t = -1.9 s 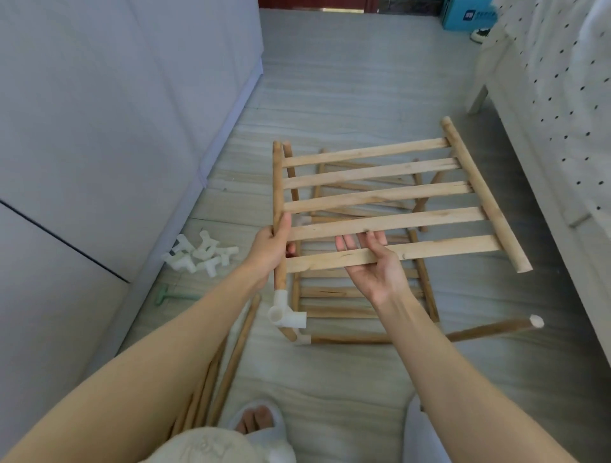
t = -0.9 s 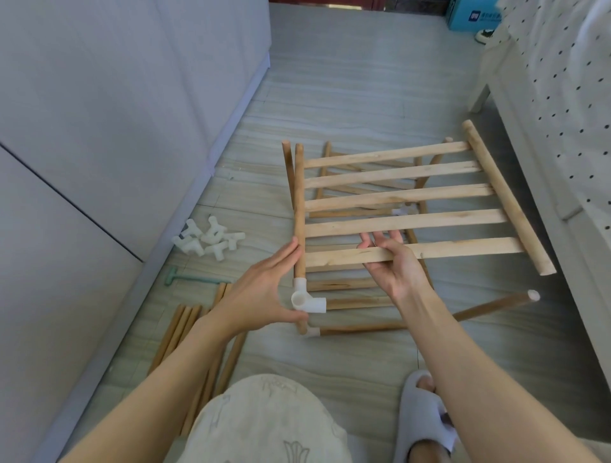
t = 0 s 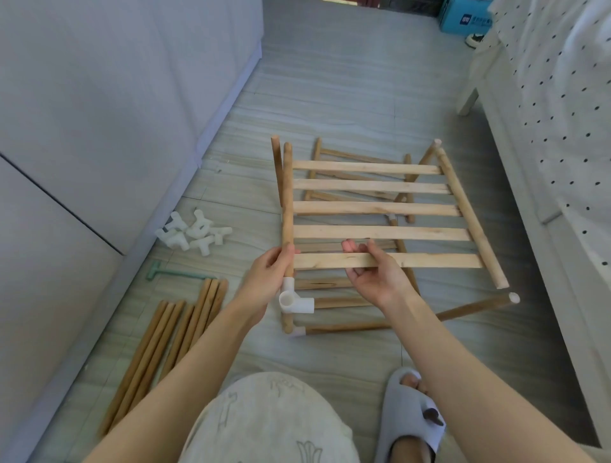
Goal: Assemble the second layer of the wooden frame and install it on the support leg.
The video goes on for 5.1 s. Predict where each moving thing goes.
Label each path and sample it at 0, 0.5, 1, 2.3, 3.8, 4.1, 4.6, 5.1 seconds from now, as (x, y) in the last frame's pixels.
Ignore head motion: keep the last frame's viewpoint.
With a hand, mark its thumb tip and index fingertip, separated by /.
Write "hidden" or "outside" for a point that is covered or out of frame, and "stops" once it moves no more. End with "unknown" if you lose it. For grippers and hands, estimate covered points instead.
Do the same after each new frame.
slatted wooden shelf panel: (378, 208) (362, 223) (356, 227) (340, 229) (344, 211) (352, 210) (381, 182) (376, 190)
wooden base frame with legs: (346, 277) (346, 277) (346, 277) (346, 277) (346, 277) (346, 277) (356, 251) (358, 252)
white plastic corner connector: (292, 300) (289, 304) (282, 302) (273, 290) (348, 307) (351, 305) (359, 303) (355, 297)
left hand: (291, 243)/(303, 251) (290, 245)/(302, 253) (282, 247)/(294, 254) (269, 216)/(283, 230) (306, 218)/(298, 221) (315, 231)/(305, 219) (324, 234)/(317, 213) (322, 232)/(317, 212)
right hand: (361, 240)/(355, 241) (306, 295)/(315, 244) (280, 322)/(290, 258) (271, 315)/(280, 263) (368, 268)/(334, 288) (381, 274)/(359, 283) (385, 277)/(368, 285) (381, 277)/(374, 294)

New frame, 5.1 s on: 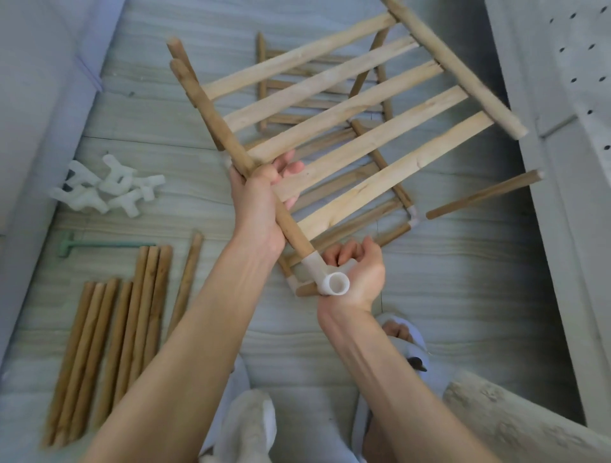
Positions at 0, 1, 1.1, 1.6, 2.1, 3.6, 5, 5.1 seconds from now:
white plastic corner connector: (329, 278) (311, 258) (312, 260) (306, 246) (306, 246) (306, 246) hidden hidden
white plastic corner connector: hidden hidden hidden hidden hidden outside (135, 2) outside
left hand: (277, 180)/(266, 150) (276, 147)/(266, 139) (275, 135)/(267, 139) (204, 238)/(211, 237) (136, 252)/(134, 239) outside outside outside
right hand: (361, 235)/(355, 267) (344, 218)/(322, 246) (346, 215)/(320, 247) (306, 304)/(295, 311) (215, 254)/(218, 233) outside (189, 74)/(203, 76) (186, 70)/(203, 74)

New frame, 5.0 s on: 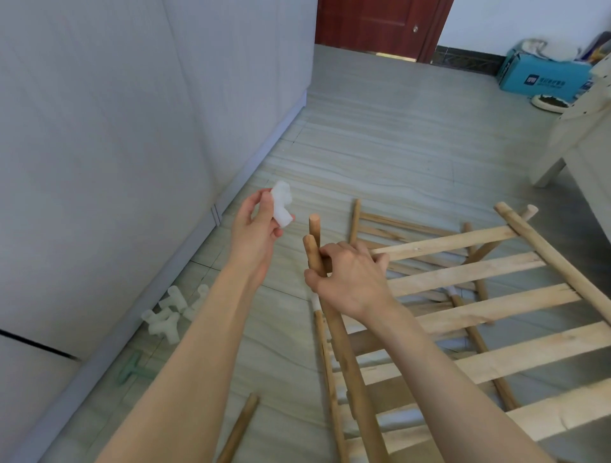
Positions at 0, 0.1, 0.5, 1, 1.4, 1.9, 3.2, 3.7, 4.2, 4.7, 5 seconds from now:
slatted wooden shelf panel: (468, 317) (469, 318) (473, 324) (476, 328) (482, 333) (484, 335) (485, 333) (492, 338) stops
white plastic corner connector: (281, 203) (282, 197) (310, 203) (318, 206) (327, 209) (329, 210) (332, 218) (337, 221) (331, 229) (334, 233) (335, 236)
left hand: (267, 193)/(276, 192) (269, 190)/(276, 190) (296, 196)/(302, 193) (301, 199)/(313, 195) (311, 203)/(322, 199) (314, 204)/(327, 200) (326, 198)/(334, 213) (325, 199)/(343, 214) (318, 207)/(338, 219) (324, 213)/(347, 223) (320, 214)/(349, 226)
right hand: (306, 263)/(317, 261) (305, 260)/(317, 259) (311, 254)/(319, 257) (315, 254)/(321, 255) (322, 253)/(330, 252) (325, 251)/(334, 251) (328, 250)/(336, 257) (333, 255)/(342, 262) (328, 261)/(336, 267) (328, 259)/(337, 270) (331, 257)/(343, 276)

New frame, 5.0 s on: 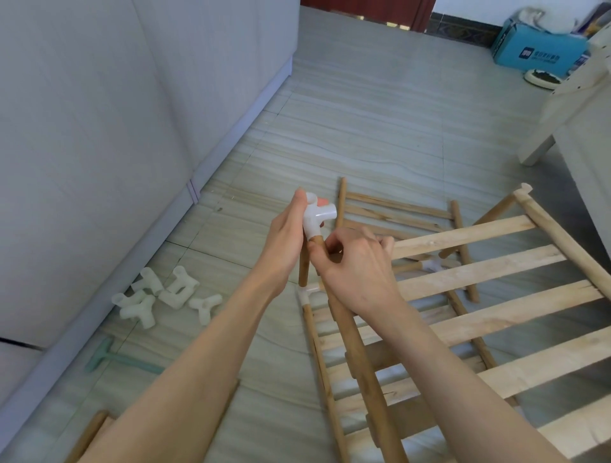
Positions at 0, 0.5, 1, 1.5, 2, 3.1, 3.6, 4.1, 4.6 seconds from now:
slatted wooden shelf panel: (475, 322) (480, 328) (468, 319) (458, 300) (451, 295) (453, 294) (543, 353) (557, 384) (532, 362)
wooden base frame with legs: (403, 365) (403, 365) (403, 365) (392, 328) (385, 317) (407, 330) (496, 450) (493, 431) (463, 399)
white plastic corner connector: (316, 214) (318, 217) (313, 212) (310, 188) (311, 186) (312, 198) (332, 309) (341, 386) (353, 427)
left hand: (300, 189)/(332, 203) (301, 212)/(313, 223) (308, 227)/(317, 208) (305, 199)/(317, 181) (324, 204)/(326, 179) (322, 220)/(312, 193) (346, 302)/(327, 303) (380, 331)/(382, 367) (369, 348)/(383, 391)
right hand: (312, 237)/(325, 257) (340, 209)/(325, 192) (323, 202)/(314, 200) (323, 181)/(311, 184) (326, 179)/(314, 180) (350, 205)/(337, 193) (391, 388)/(404, 394) (418, 455)/(448, 448) outside/(462, 462)

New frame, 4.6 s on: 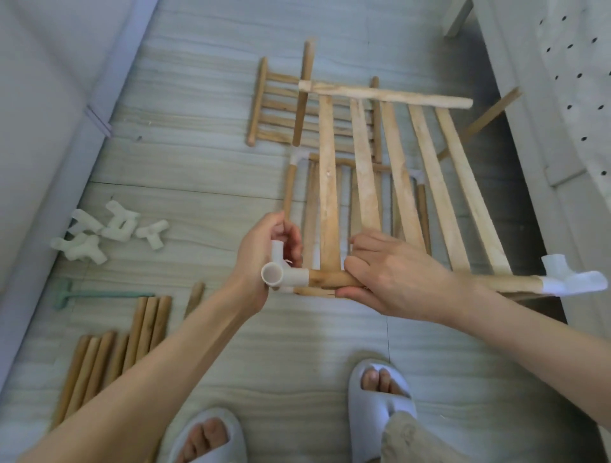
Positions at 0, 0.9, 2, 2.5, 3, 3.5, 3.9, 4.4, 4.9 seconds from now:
slatted wooden shelf panel: (401, 186) (401, 171) (420, 184) (399, 182) (397, 174) (402, 179) (403, 184) (400, 176) (397, 175)
wooden base frame with legs: (355, 227) (352, 222) (391, 248) (381, 234) (377, 230) (384, 238) (382, 245) (376, 242) (374, 240)
white plastic corner connector: (568, 279) (579, 249) (604, 259) (544, 281) (547, 283) (541, 278) (549, 277) (545, 267) (532, 264)
white plastic corner connector: (280, 271) (303, 294) (299, 290) (250, 257) (247, 266) (250, 264) (267, 269) (266, 266) (265, 262)
left hand: (286, 214)/(298, 240) (316, 206)/(340, 221) (328, 264)/(330, 276) (297, 204)/(309, 205) (286, 190)/(307, 211) (250, 198)/(267, 205) (260, 232)/(273, 233) (253, 239)/(277, 233) (259, 226)/(272, 242)
right hand: (333, 280)/(361, 272) (356, 293)/(377, 282) outside/(579, 284) (536, 202)/(462, 235) (536, 204)/(464, 236) (589, 257)/(528, 252) (526, 256)/(507, 268) (523, 249)/(498, 264) (575, 238)/(529, 244)

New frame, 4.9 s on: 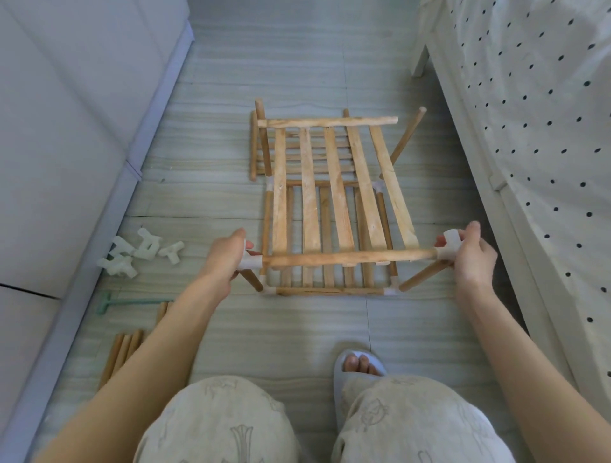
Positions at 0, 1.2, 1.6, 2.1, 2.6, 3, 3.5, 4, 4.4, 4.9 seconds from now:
slatted wooden shelf panel: (337, 189) (336, 195) (315, 206) (302, 193) (305, 192) (322, 202) (313, 195) (312, 186) stops
wooden base frame with legs: (327, 237) (327, 250) (301, 282) (276, 242) (279, 238) (300, 247) (302, 253) (309, 249) stops
white plastic corner connector: (450, 247) (458, 249) (458, 275) (394, 248) (403, 248) (450, 235) (415, 138) (394, 117) (390, 116) (389, 116)
white plastic corner connector: (248, 259) (244, 259) (231, 269) (244, 272) (256, 274) (264, 275) (335, 270) (400, 264) stops
round wooden rod: (187, 359) (187, 359) (187, 359) (187, 359) (169, 338) (136, 324) (191, 320) (275, 275) (301, 281) (299, 274)
left hand: (243, 233)/(253, 244) (238, 256)/(239, 237) (134, 311)/(151, 297) (175, 333)/(179, 323) (187, 325)/(182, 309) (164, 309)/(167, 282) (228, 296)/(252, 272) (302, 265)/(320, 242) (323, 276)/(344, 257) (345, 270)/(345, 263)
right hand: (474, 224)/(446, 232) (422, 250)/(430, 232) (259, 248)/(273, 260) (193, 260)/(214, 260) (214, 251)/(235, 233) (253, 283)/(256, 261) (372, 287)/(365, 264) (411, 234)/(409, 221) (417, 238)/(409, 221) (411, 240)/(394, 224)

